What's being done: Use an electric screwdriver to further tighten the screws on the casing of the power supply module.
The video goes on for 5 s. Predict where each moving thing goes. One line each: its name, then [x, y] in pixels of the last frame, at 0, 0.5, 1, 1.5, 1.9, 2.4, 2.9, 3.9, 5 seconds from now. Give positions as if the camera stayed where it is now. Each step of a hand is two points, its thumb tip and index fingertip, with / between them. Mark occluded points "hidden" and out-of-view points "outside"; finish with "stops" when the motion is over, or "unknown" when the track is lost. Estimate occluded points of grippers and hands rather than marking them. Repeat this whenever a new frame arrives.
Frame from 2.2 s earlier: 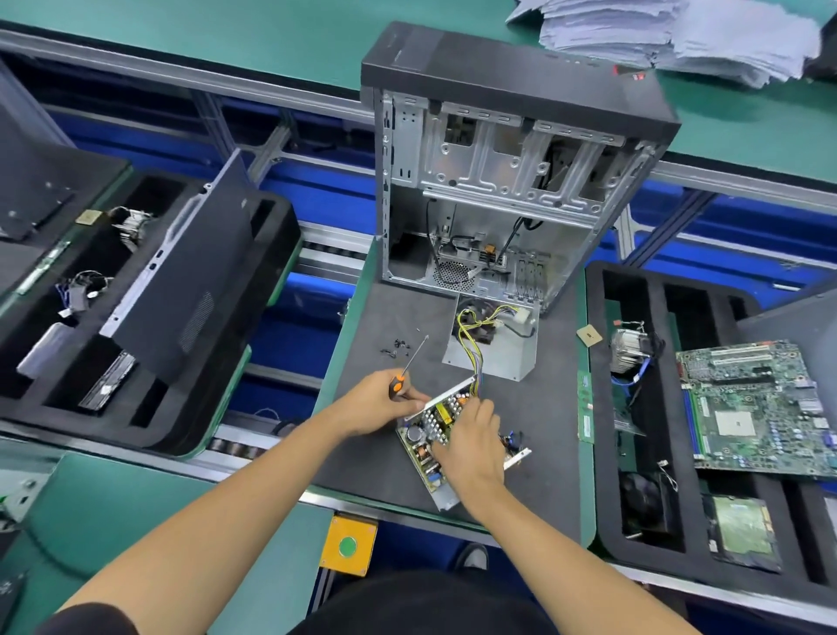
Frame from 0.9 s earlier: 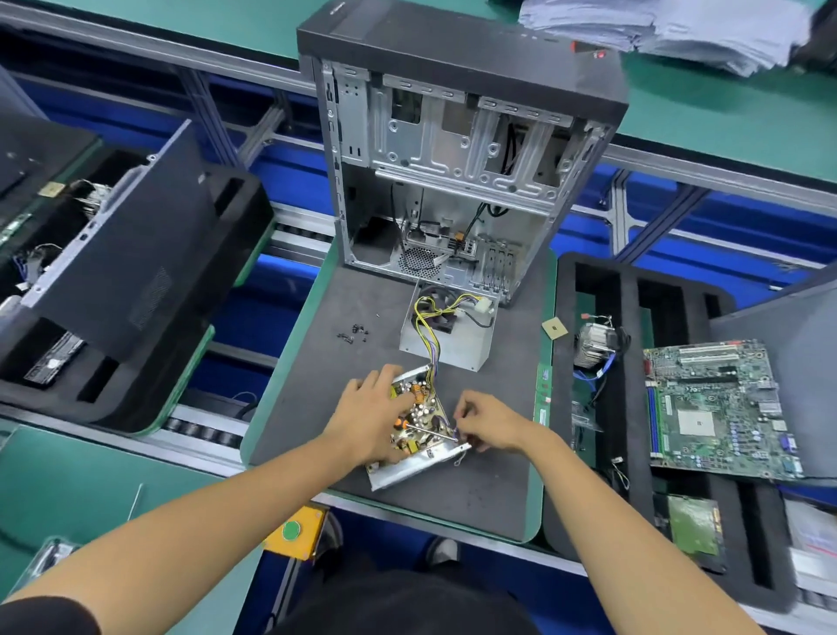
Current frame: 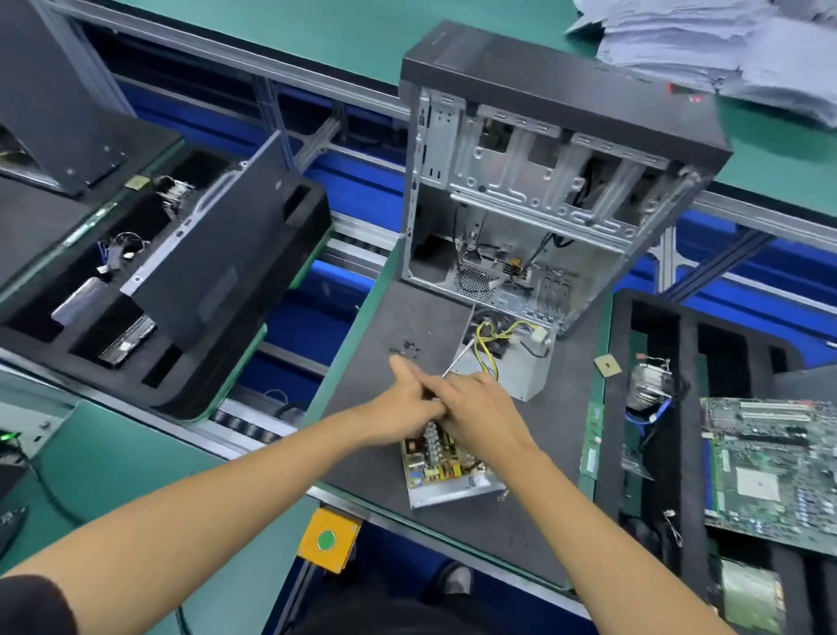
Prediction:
orange-handled screwdriver: [447, 372] [495, 325] [507, 332] [507, 337] [514, 345] [506, 356] [553, 359] [605, 360] [583, 358]
small screw: hidden hidden hidden [433, 355] [442, 368] [439, 372] [473, 370] [528, 369] [509, 368]
left hand: [441, 411]/[422, 386] [376, 354]/[378, 340] [388, 343]/[385, 345] [426, 361]/[432, 354] [434, 370]/[439, 372] [432, 374]/[438, 376] [454, 386]/[455, 379] [501, 478]/[519, 492] [510, 467]/[519, 461]
right hand: [450, 417]/[416, 368] [479, 330]/[479, 318] [492, 334]/[495, 336] [499, 338]/[496, 340] [503, 346]/[502, 348] [503, 358]/[489, 354] [552, 355]/[534, 356] [610, 355]/[590, 353] [587, 355]/[566, 354]

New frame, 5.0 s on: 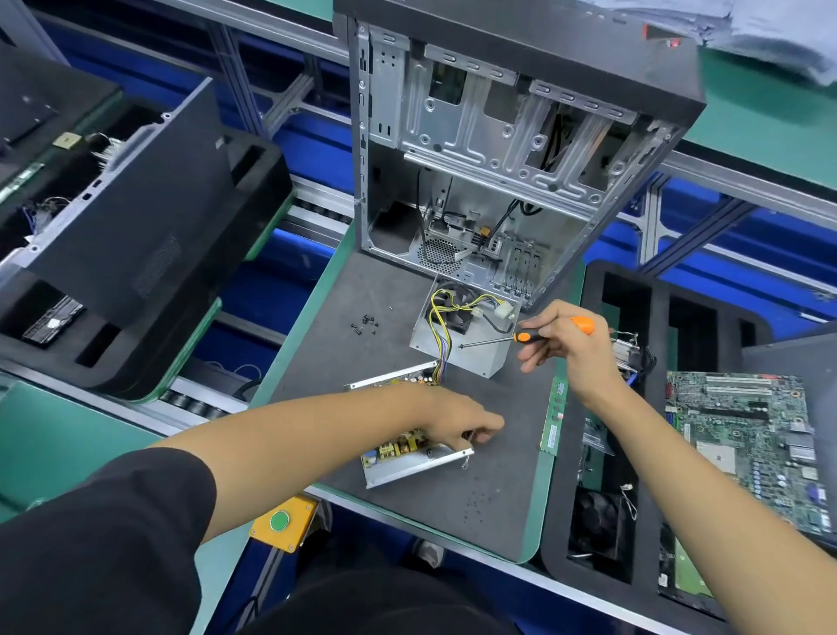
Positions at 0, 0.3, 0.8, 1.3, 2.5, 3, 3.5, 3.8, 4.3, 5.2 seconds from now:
orange-handled screwdriver: [539, 335] [539, 330] [534, 326] [519, 325] [504, 364] [510, 363] [501, 362] [495, 361] [489, 364] [483, 353]
small screw: [462, 346] [462, 340] [458, 336] [444, 338] [439, 397] [445, 395] [435, 393] [431, 392] [427, 388] [409, 363]
left hand: [465, 446]/[475, 440] [469, 461]/[473, 443] [477, 459]/[462, 451] [443, 431]/[444, 439] [429, 452]/[421, 450] [434, 442]/[420, 445] [442, 421]/[427, 386] [432, 400]/[428, 393] [430, 394]/[424, 389] [412, 368]/[415, 356]
right hand: [542, 331]/[522, 330] [546, 327]/[525, 327] [539, 322]/[521, 320] [523, 322]/[505, 323] [509, 359]/[492, 361] [514, 357]/[495, 360] [505, 357]/[484, 359] [498, 355]/[478, 359] [494, 357]/[475, 359] [493, 350]/[472, 350]

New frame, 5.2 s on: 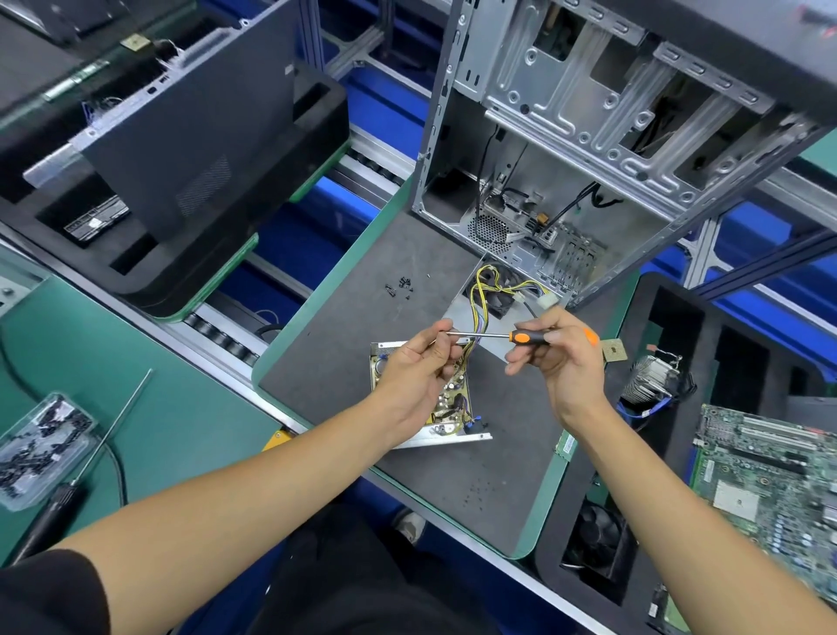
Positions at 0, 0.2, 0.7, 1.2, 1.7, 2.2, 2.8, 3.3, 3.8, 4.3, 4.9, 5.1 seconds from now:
orange-handled screwdriver: [530, 338] [529, 338] [530, 341] [535, 342] [547, 369] [536, 389] [527, 392] [522, 394] [519, 396] [514, 400] [500, 407] [502, 405]
small screw: [447, 333] [447, 334] [446, 334] [447, 334] [467, 386] [465, 409] hidden hidden hidden hidden hidden hidden
left hand: [449, 339]/[454, 327] [447, 340]/[455, 327] [449, 342]/[456, 324] [448, 369]/[448, 342] [356, 424]/[417, 424] [360, 413]/[423, 419] [364, 410]/[425, 419] [368, 407]/[428, 416] [371, 408]/[428, 414] [378, 413]/[428, 419] [393, 423]/[441, 421] [393, 419]/[437, 419]
right hand: [540, 338]/[519, 332] [540, 338]/[518, 330] [541, 340]/[518, 334] [546, 341]/[523, 335] [553, 363]/[532, 365] [541, 383]/[524, 386] [532, 387]/[515, 390] [527, 389]/[510, 390] [524, 391]/[509, 394] [516, 394]/[504, 398] [507, 404]/[492, 406] [508, 403]/[495, 404]

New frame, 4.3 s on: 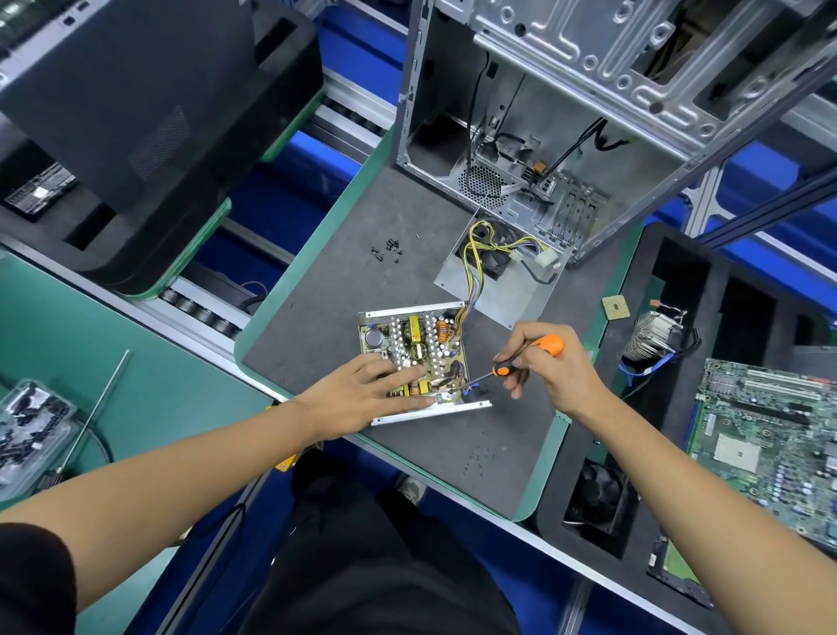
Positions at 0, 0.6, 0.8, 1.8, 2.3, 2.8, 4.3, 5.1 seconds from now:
orange-handled screwdriver: [513, 365] [498, 374] [500, 371] [503, 371] [500, 372] [494, 373] [492, 374] [482, 370]
left hand: [370, 385]/[423, 388] [386, 393]/[437, 389] [386, 390]/[433, 387] [387, 387]/[430, 388] [385, 393]/[436, 389] stops
right hand: [514, 359]/[502, 363] [505, 370]/[490, 372] [506, 368]/[493, 370] [507, 365]/[494, 368] [504, 366]/[492, 369] [501, 370]/[486, 370] [497, 371]/[484, 370] [483, 367]/[477, 370]

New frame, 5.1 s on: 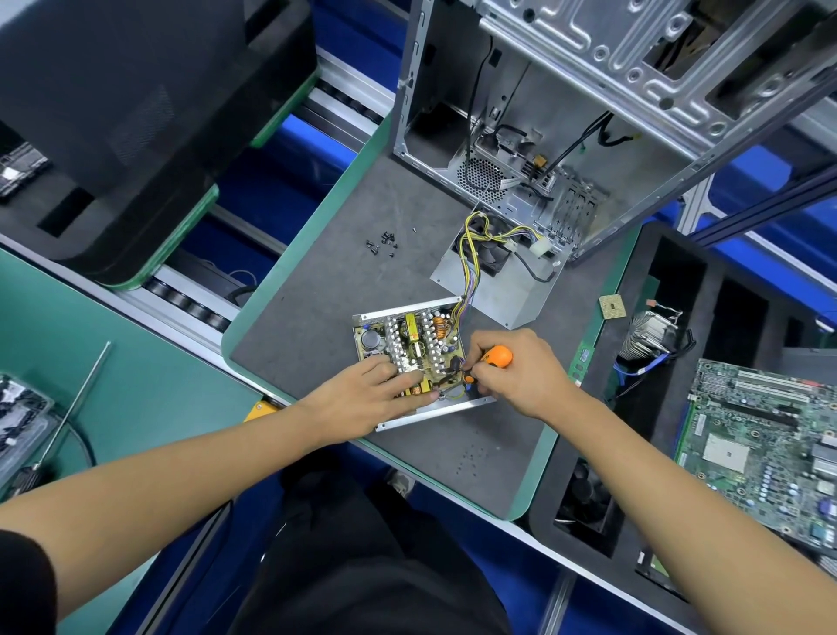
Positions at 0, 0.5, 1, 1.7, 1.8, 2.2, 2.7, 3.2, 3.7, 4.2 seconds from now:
orange-handled screwdriver: [480, 371] [469, 367] [478, 367] [477, 368] [483, 365] [482, 363] [467, 385] hidden hidden hidden
left hand: [380, 396]/[430, 389] [384, 392]/[431, 387] [384, 392]/[431, 390] [454, 412]/[441, 371] [470, 407]/[458, 368] [465, 383]/[460, 364] [456, 396]/[450, 384] [455, 400]/[459, 387] [452, 406]/[458, 386] [463, 415]/[459, 385]
right hand: [481, 368]/[474, 371] [466, 372]/[466, 369] [470, 373]/[474, 374] [466, 382]/[473, 356] [470, 377]/[477, 347] [467, 389]/[470, 347] [453, 391]/[456, 361] [462, 384]/[452, 368] [457, 376]/[453, 361] [453, 373]/[454, 356]

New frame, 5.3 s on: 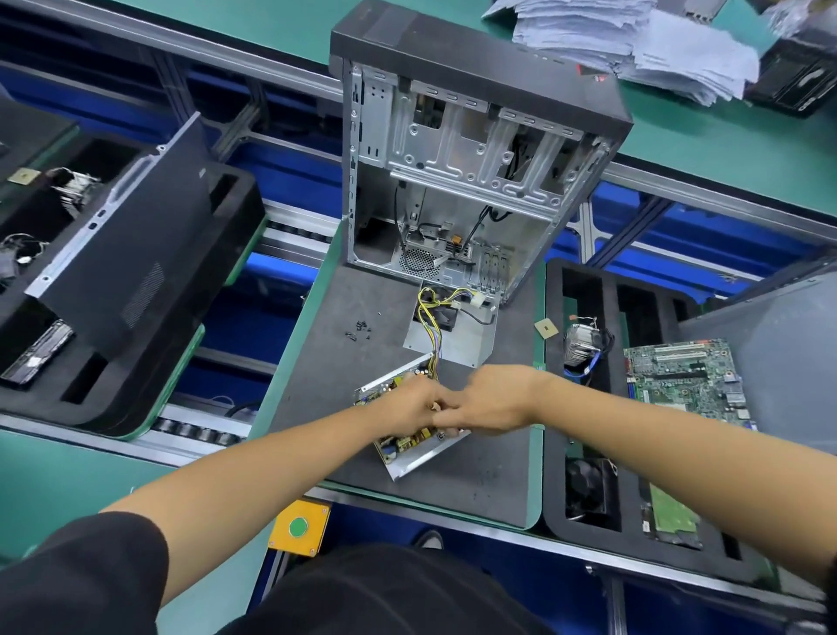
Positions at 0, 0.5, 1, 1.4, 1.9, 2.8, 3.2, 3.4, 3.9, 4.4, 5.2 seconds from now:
orange-handled screwdriver: hidden hidden hidden [455, 342] [444, 332] [391, 375] [392, 383] [393, 385] [394, 391] [409, 363] [416, 347]
left hand: [441, 425]/[453, 428] [435, 416]/[439, 425] [337, 332]/[340, 321] [349, 336]/[344, 333] [332, 329]/[332, 330] [352, 421]/[352, 418] [353, 423]/[353, 421] [355, 426]/[361, 423] [362, 430]/[366, 420] [339, 367]/[337, 366] [346, 340]/[342, 340]
right hand: [461, 420]/[450, 413] [462, 429]/[449, 425] [459, 377]/[460, 370] [464, 337]/[470, 330] [452, 329]/[456, 322] [398, 370]/[402, 361] [402, 377]/[406, 369] [402, 378]/[406, 371] [401, 384]/[404, 377] [421, 362]/[424, 352] [428, 349]/[432, 339]

